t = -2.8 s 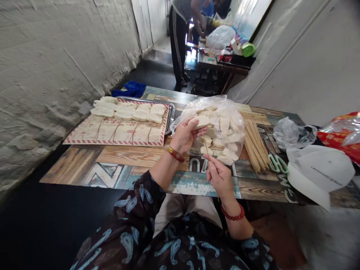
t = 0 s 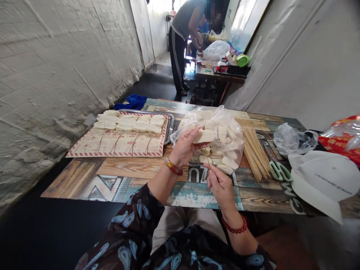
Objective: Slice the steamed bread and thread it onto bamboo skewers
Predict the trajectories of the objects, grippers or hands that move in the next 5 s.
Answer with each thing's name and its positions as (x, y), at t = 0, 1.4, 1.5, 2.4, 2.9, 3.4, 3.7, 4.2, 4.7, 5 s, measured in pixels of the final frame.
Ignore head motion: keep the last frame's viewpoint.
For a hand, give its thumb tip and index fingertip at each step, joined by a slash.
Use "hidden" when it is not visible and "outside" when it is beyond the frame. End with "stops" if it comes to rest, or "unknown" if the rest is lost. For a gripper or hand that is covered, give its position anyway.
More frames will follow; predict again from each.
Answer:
bamboo skewer: (208, 160) (209, 159) (209, 159) (212, 158) (215, 154) (214, 154) (214, 154) (204, 159) stops
oval steamed bread slice: (204, 137) (207, 142) (208, 143) (210, 148) (215, 151) (214, 151) (214, 151) (203, 156) stops
left hand: (202, 130)/(204, 130) (210, 138)/(209, 140) (211, 138)/(210, 141) (214, 141)/(214, 146) (202, 131)/(203, 129) (190, 137)/(190, 127) (192, 138)/(193, 132) (193, 127)/(192, 125) (195, 128)/(197, 128) (196, 128)/(198, 128)

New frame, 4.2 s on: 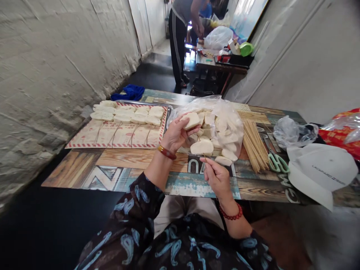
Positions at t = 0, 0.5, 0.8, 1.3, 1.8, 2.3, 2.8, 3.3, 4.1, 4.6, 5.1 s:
bamboo skewer: (203, 151) (203, 153) (203, 153) (204, 152) (204, 152) (205, 151) (207, 151) (206, 151) (208, 151) (214, 163) (217, 167)
oval steamed bread slice: (202, 148) (202, 148) (202, 147) (203, 147) (203, 147) (204, 146) (206, 146) (205, 146) (207, 147) (215, 159) (228, 178)
thick steamed bread slice: (191, 121) (195, 124) (195, 125) (196, 124) (198, 126) (200, 128) (204, 130) (202, 131) (204, 135) (213, 144) (216, 160)
left hand: (193, 118)/(192, 117) (195, 119)/(196, 120) (196, 120)/(197, 120) (198, 119)/(197, 120) (200, 122)/(200, 122) (203, 124)/(203, 124) (207, 126)/(207, 125) (204, 125)/(204, 122) (207, 129)/(209, 129) (217, 141)/(222, 136) (217, 173)/(228, 158)
right hand: (207, 165)/(199, 160) (205, 164)/(199, 159) (206, 164)/(200, 159) (206, 164)/(200, 158) (206, 163)/(200, 158) (207, 162)/(201, 158) (208, 162)/(202, 158) (208, 162)/(201, 159) (209, 163)/(202, 159) (213, 171)/(205, 172) (222, 175)/(218, 185)

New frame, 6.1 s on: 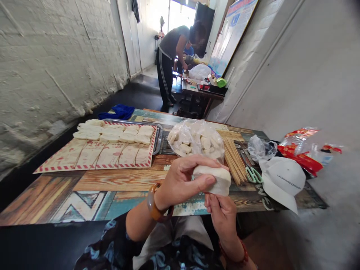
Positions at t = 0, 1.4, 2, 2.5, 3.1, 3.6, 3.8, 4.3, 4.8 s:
bamboo skewer: (213, 192) (217, 197) (208, 165) (206, 161) (215, 162) (217, 164) (217, 164) (217, 165) (214, 166)
oval steamed bread slice: (214, 189) (217, 193) (208, 163) (206, 159) (215, 159) (217, 160) (217, 161) (216, 161) (214, 163)
thick steamed bread slice: (213, 176) (220, 181) (211, 151) (207, 147) (215, 148) (218, 150) (217, 150) (215, 151) (212, 152)
left hand: (217, 181)/(221, 171) (223, 177)/(222, 170) (208, 143)/(211, 149) (209, 143)/(207, 148) (209, 143)/(208, 142) (182, 150)/(179, 144) (186, 149)/(187, 147) (186, 146)/(190, 145) (185, 151)/(187, 150)
right hand: (210, 193)/(206, 210) (215, 199)/(209, 216) (208, 174)/(199, 171) (204, 168)/(198, 168) (214, 165)/(207, 166) (219, 167)/(212, 167) (219, 167)/(212, 168) (216, 167)/(210, 168) (213, 169)/(208, 171)

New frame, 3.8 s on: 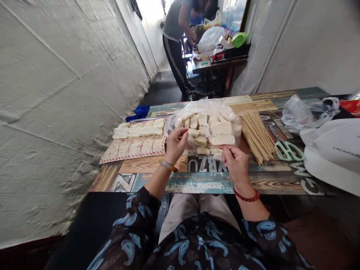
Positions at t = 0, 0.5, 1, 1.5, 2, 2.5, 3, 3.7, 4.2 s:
bamboo skewer: (223, 144) (223, 144) (221, 146) (216, 148) (209, 152) stops
oval steamed bread slice: (222, 140) (222, 141) (220, 143) (215, 146) (208, 150) stops
thick steamed bread slice: (221, 128) (220, 129) (217, 131) (212, 134) (203, 140) stops
small steamed bread slice: hidden hidden hidden (185, 124) (189, 125) (189, 126) (189, 125) (190, 127) (193, 127)
left hand: (188, 133)/(189, 131) (191, 130)/(196, 129) (191, 135)/(193, 134) (187, 126)/(186, 125) (187, 123)/(191, 120) (187, 123)/(190, 123) (186, 123)/(188, 122) (188, 125)/(191, 123) (191, 126)/(193, 125)
right hand: (223, 147)/(218, 148) (222, 147)/(217, 149) (219, 150)/(216, 151) (214, 152)/(211, 154) (209, 156)/(205, 160) stops

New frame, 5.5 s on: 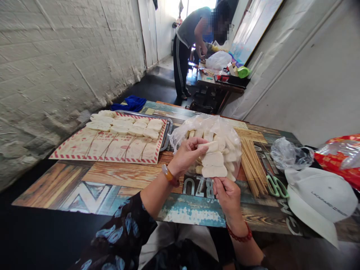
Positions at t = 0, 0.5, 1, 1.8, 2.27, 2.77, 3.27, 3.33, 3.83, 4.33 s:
bamboo skewer: (214, 173) (214, 173) (212, 174) (208, 170) (208, 171) (202, 174) (197, 177) (197, 178) (199, 175) (217, 170)
oval steamed bread slice: (214, 172) (214, 171) (213, 171) (205, 161) (205, 161) (203, 165) (201, 170) (202, 170) (204, 169) (219, 161)
thick steamed bread slice: (213, 160) (213, 160) (212, 159) (202, 149) (203, 150) (202, 154) (201, 157) (201, 158) (204, 157) (220, 148)
small steamed bread slice: (209, 147) (210, 149) (207, 148) (197, 138) (198, 138) (200, 145) (198, 146) (198, 146) (202, 145) (220, 137)
left hand: (212, 147)/(210, 146) (214, 149)/(212, 148) (211, 148)/(213, 150) (204, 139)/(206, 142) (204, 139)/(206, 142) (201, 146)/(207, 146) (196, 141)/(200, 143) (196, 140)/(199, 142) (196, 140)/(207, 146) (218, 169)/(219, 167)
right hand: (215, 178)/(212, 189) (214, 177)/(210, 188) (211, 177)/(206, 181) (210, 180)/(205, 185) (209, 179)/(204, 184) unknown

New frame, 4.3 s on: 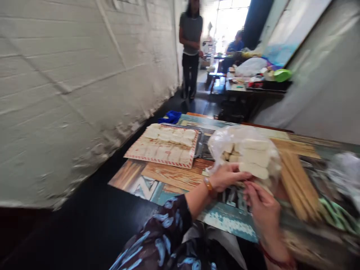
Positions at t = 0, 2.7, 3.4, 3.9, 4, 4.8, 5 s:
bamboo skewer: (253, 178) hidden (151, 137) stops
oval steamed bread slice: (254, 170) hidden (153, 131) stops
thick steamed bread slice: (255, 157) hidden (156, 126) stops
small steamed bread slice: (255, 146) hidden (159, 122) stops
left hand: (254, 177)/(254, 177) (156, 136)/(157, 135) (234, 161)/(234, 162) (233, 155)/(235, 155) (231, 155)/(234, 156) (224, 147)/(225, 147) (224, 147)/(225, 148)
right hand: (247, 185)/(243, 183) (220, 197)/(213, 193) (261, 194)/(253, 186) (306, 176)/(300, 170) (308, 174)/(303, 170) (307, 174)/(304, 174) (310, 175)/(306, 176)

